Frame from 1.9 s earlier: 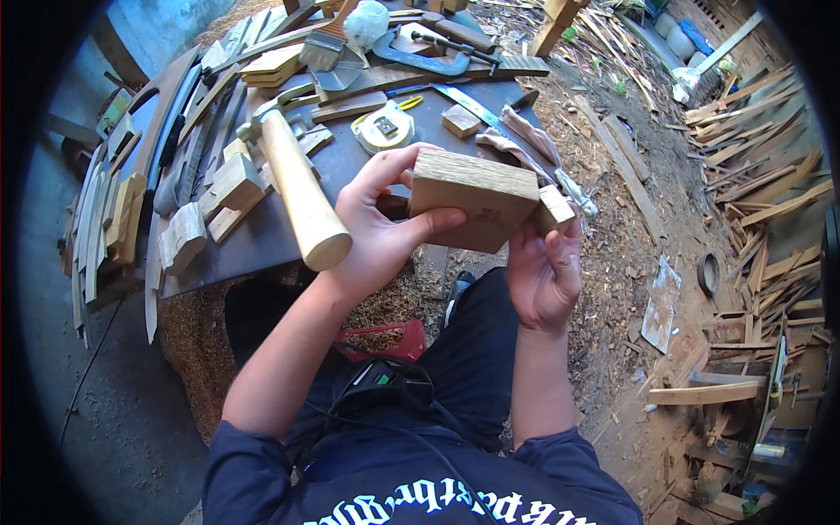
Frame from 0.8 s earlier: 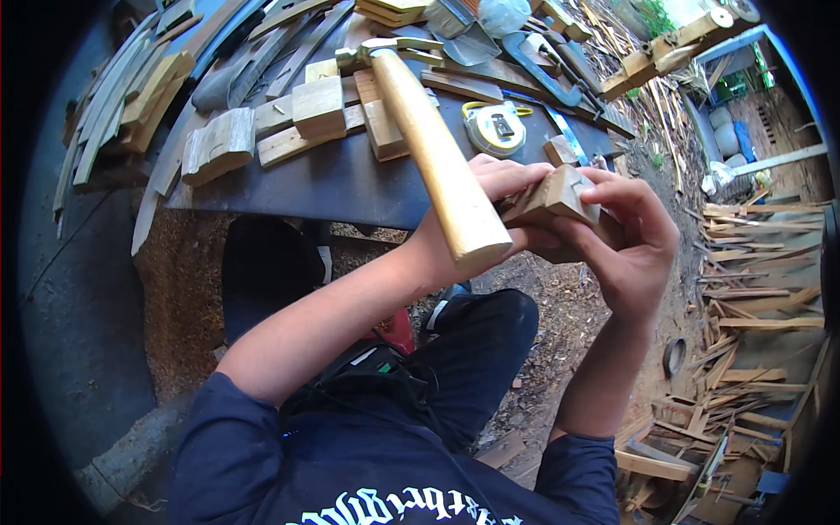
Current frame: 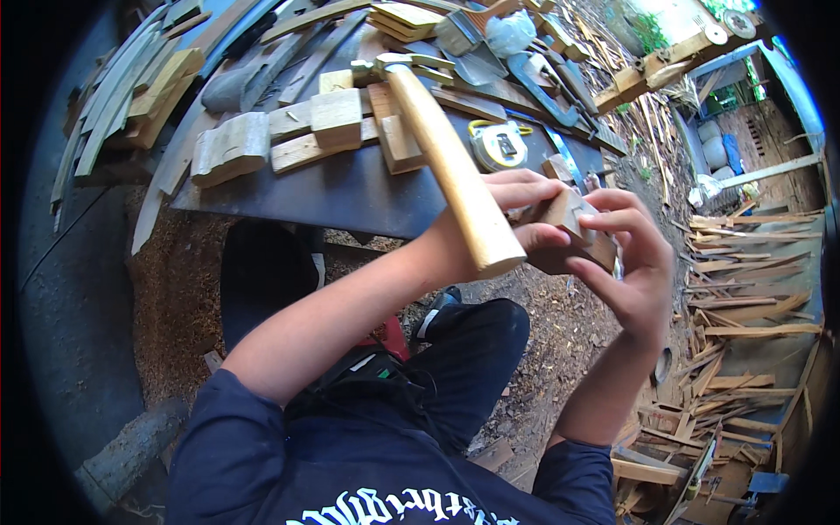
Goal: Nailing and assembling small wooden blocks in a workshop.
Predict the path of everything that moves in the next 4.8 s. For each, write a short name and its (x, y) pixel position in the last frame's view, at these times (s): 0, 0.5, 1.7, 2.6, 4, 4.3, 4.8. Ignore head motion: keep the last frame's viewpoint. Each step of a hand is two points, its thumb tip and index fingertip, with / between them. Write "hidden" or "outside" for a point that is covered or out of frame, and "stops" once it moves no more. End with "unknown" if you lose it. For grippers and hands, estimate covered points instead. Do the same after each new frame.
claw hammer with wooden handle: (444, 155) (456, 154) (659, 332) (654, 316) (656, 297) (730, 348) (655, 298)
left hand: (559, 245)/(561, 191) (572, 239)/(570, 199) (558, 229)/(565, 185) (569, 240)/(567, 182) (556, 230)/(564, 181) (566, 235)/(573, 183) (558, 228)/(568, 183)
right hand: (575, 257)/(593, 218) (383, 114)/(451, 88) (650, 308)/(652, 272) (635, 303)/(655, 230) (637, 280)/(662, 200) (747, 288)/(763, 236) (636, 284)/(662, 207)

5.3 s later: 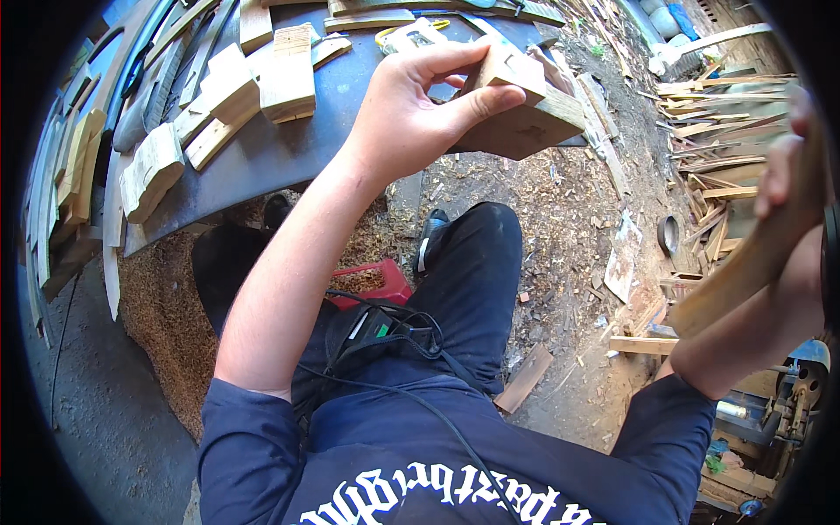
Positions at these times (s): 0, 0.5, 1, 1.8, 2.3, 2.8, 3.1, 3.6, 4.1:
small wooden block: (512, 74) (507, 76) (506, 77) (508, 77) (504, 77) (511, 76) (517, 74) (513, 72) (530, 75)
claw hammer with wooden handle: (774, 230) (639, 139) (639, 138) (639, 136) (635, 134) (642, 136) (750, 209) (668, 128) (717, 224)
left hand: (518, 104)/(505, 53) (502, 105)/(494, 56) (499, 103)/(498, 57) (525, 106)/(524, 49) (523, 106)/(512, 43) (519, 101)/(514, 44) (532, 105)/(528, 48) (529, 102)/(521, 44) (531, 105)/(520, 45)

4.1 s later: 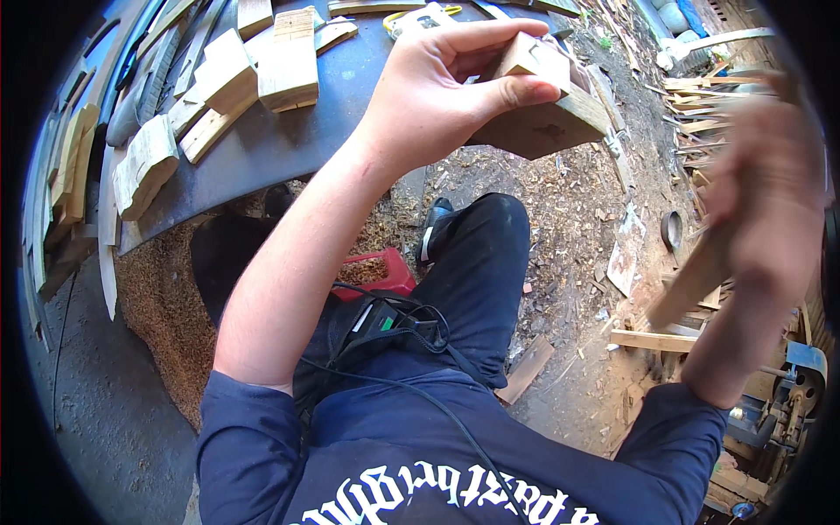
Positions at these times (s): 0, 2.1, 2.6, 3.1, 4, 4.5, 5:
large wooden block assembly: (543, 123) (517, 117) (529, 122) (532, 126) (514, 123) (524, 122) (531, 121)
small wooden block: (535, 64) (503, 57) (518, 62) (520, 65) (503, 67) (508, 62) (496, 73)
claw hammer with wooden handle: (728, 230) (699, 117) (691, 123) (742, 234) (614, 119) (696, 125) (623, 246)
left hand: (538, 96)/(524, 32) (515, 96)/(501, 34) (521, 100)/(512, 39) (525, 105)/(515, 40) (508, 104)/(502, 44) (509, 94)/(499, 39) (518, 108)/(508, 45)
right hand: (783, 133)/(742, 89) (673, 82)/(653, 53) (656, 101)/(644, 78) (772, 81)/(733, 63) (583, 112)/(581, 70) (654, 107)/(637, 63) (608, 242)/(605, 233)

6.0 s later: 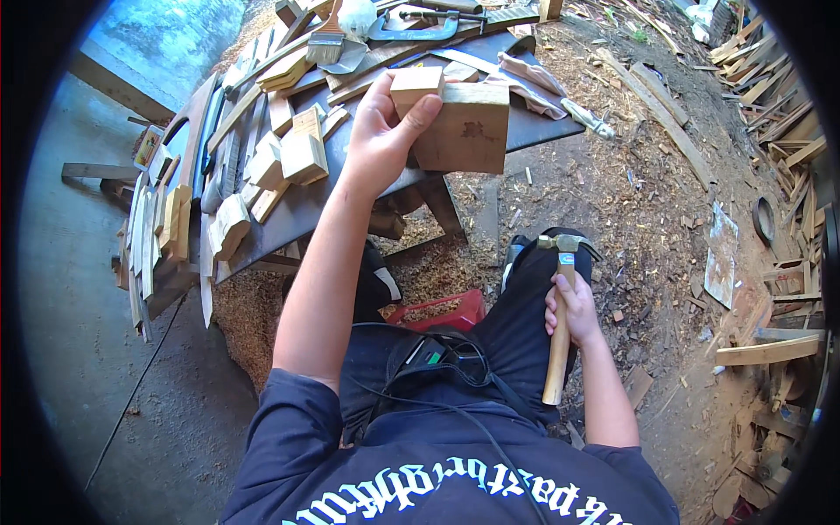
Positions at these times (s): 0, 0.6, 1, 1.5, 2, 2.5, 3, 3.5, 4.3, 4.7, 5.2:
large wooden block assembly: (461, 129) (462, 123) (432, 144) (397, 165) (391, 164) (357, 129) (299, 144) (152, 251) (182, 247) (176, 241) (286, 144)
small wooden block: (416, 88) (421, 81) (379, 107) (358, 126) (352, 128) (345, 183) (318, 191) (204, 252) (214, 256) (208, 249) hidden
claw hammer with wooden handle: (562, 312) (563, 312) (564, 310) (562, 309) (565, 307) (564, 167) (529, 148) (510, 132) (507, 137) stops
long wooden strip: (280, 110) (280, 110) (280, 110) (280, 110) (280, 110) (280, 110) (280, 110) (280, 110) (284, 89) (270, 87) (410, 213)
left hand: (436, 97)/(428, 78) (441, 91)/(427, 72) (399, 111)/(386, 105) (370, 150)/(335, 125) (354, 218)/(357, 168) (327, 143)/(308, 122) (274, 167)/(253, 142) (139, 305)/(137, 290) (163, 293)/(163, 281) (154, 291)/(156, 279) (281, 193)/(245, 166)
right hand: (559, 274)/(554, 280) (560, 271)/(554, 277) (564, 271)/(558, 278) (559, 267)/(552, 276) (550, 283)/(551, 273) (544, 177)/(538, 136) (503, 159)/(479, 116) (437, 128)/(425, 106) (290, 108)/(326, 90) (301, 60)/(326, 76) (430, 259)/(449, 223)

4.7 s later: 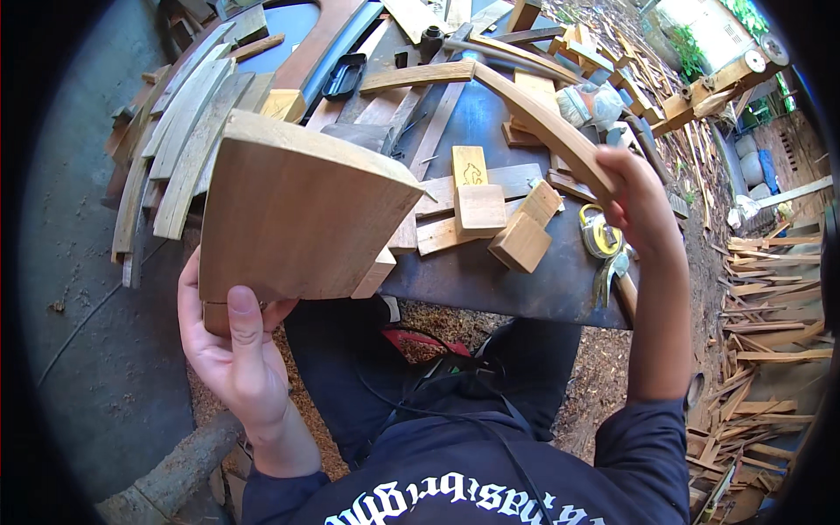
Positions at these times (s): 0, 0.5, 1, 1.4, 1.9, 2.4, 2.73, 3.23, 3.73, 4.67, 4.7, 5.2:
large wooden block assembly: (302, 210) (607, 287) (580, 257) (571, 247) (584, 312) (590, 295) (575, 264) (580, 270) (585, 275) (587, 272) (589, 272) (581, 271)
long wooden strip: (551, 129) (577, 350) (566, 301) (564, 300) (554, 331) (557, 319) (546, 302) (560, 314) stops
small wooden block: (636, 239) (636, 239) (636, 239) (636, 239) (636, 239) (636, 239) (636, 239) (636, 239) (636, 239) (637, 235) (640, 237) (662, 269)
left hand: (232, 290)/(216, 238) (559, 313)/(552, 257) (551, 268)/(551, 219) (542, 259)/(544, 211) (543, 330)/(570, 293) (552, 306)/(571, 265) (539, 268)/(551, 222) (539, 267)/(552, 219) (566, 270)/(576, 214) (567, 278)/(575, 228) (568, 278)/(577, 228) (559, 280)/(571, 231)
right hand: (601, 148)/(594, 176) (558, 380)/(583, 361) (545, 319)/(570, 317) (543, 333)/(578, 299) (527, 365)/(571, 324) (531, 345)/(576, 309) (520, 323)/(562, 290) (605, 302)/(642, 265) (606, 307)/(627, 257) (633, 246)/(643, 233) (635, 249)/(645, 235) (613, 331)/(634, 310)

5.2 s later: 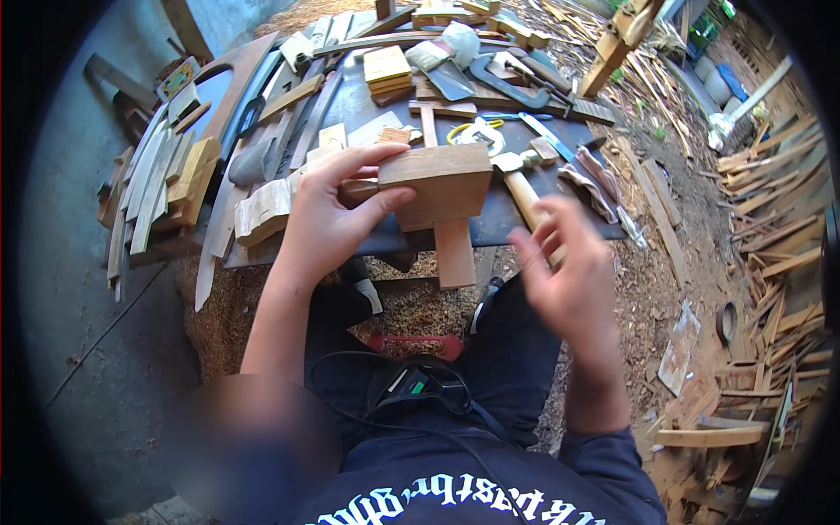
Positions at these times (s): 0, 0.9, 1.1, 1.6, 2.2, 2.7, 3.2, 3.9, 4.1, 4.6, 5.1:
large wooden block assembly: (436, 184) (445, 185) (439, 196) (442, 196) (442, 193) (441, 196) (431, 200) (430, 202) (439, 198) (434, 200) (430, 200)
small wooden block: (543, 151) (538, 115) (414, 161) (415, 158) (422, 157) (410, 156) (412, 152) (411, 155) (421, 162) (421, 155) (420, 148)
left hand: (410, 198)/(406, 151) (419, 198)/(411, 151) (416, 192)/(404, 151) (427, 195)/(408, 155) (419, 187)/(404, 145) (423, 184)/(405, 145) (419, 190)/(401, 148) (405, 191)/(391, 148) (407, 190)/(394, 157) (412, 198)/(390, 136) (414, 192)/(402, 146)
right hand: (514, 239)/(537, 209) (551, 148)/(548, 119) (451, 183)/(430, 154) (444, 175)/(422, 143) (441, 180)/(428, 153) (421, 183)/(417, 159) (439, 169)/(408, 142) (424, 183)/(413, 131) (436, 176)/(416, 139) (438, 178)/(420, 152) (429, 173)/(410, 136)

